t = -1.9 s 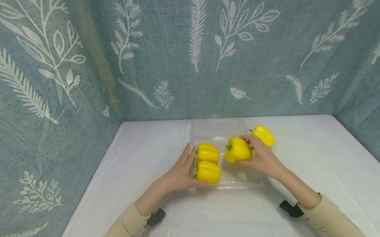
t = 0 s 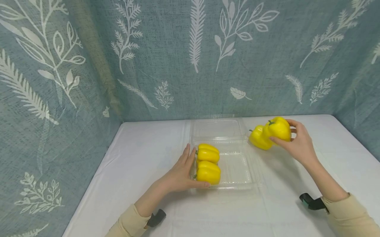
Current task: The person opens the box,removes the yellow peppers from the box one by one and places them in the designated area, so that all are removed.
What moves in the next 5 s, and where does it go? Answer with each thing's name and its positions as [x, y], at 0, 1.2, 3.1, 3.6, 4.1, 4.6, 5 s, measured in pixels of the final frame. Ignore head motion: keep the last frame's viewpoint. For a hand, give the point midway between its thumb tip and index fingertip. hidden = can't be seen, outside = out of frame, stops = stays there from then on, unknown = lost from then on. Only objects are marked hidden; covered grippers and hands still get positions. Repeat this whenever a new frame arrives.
right hand: [266, 128] [275, 127] unknown

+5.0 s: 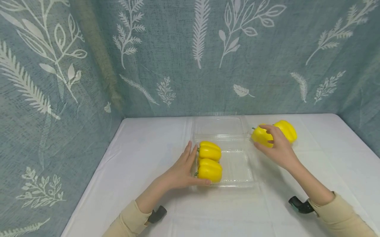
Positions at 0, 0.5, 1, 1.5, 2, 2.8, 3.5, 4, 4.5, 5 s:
yellow bell pepper: [210, 170] [210, 170] [210, 170] [210, 170] [210, 170] [210, 171] [213, 171] [224, 170] [229, 170] [229, 170]
right hand: [245, 135] [227, 145] [214, 154] [206, 162] [200, 166] [193, 168] [198, 168] [208, 167] [214, 167] [214, 167]

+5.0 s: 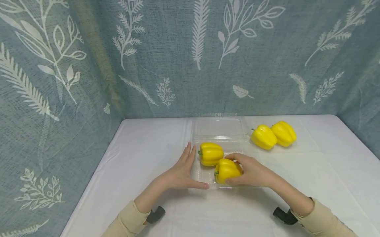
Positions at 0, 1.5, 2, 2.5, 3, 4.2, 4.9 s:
yellow bell pepper: [229, 171] [238, 163] [251, 157] [264, 151] [273, 148] [299, 145] [309, 140]
right hand: [213, 169] [224, 161] [237, 154] [250, 148] [261, 144] [290, 139] [302, 136]

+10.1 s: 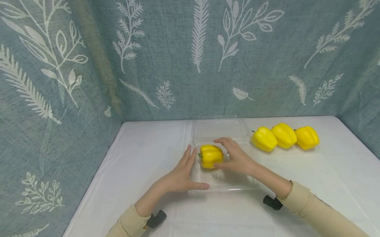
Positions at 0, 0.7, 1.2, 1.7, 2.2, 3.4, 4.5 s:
yellow bell pepper: [212, 157] [212, 157] [212, 157] [212, 159] [213, 160] [221, 162] [254, 152]
right hand: [202, 153] [200, 155] [200, 156] [201, 157] [201, 157] [210, 159] [244, 150]

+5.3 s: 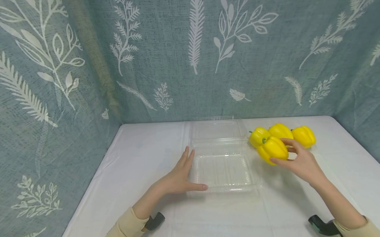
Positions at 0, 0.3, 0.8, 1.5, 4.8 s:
yellow bell pepper: [273, 151] [281, 151] [296, 150] [317, 147] [328, 143]
right hand: [264, 148] [272, 148] [288, 147] [310, 145] [327, 138]

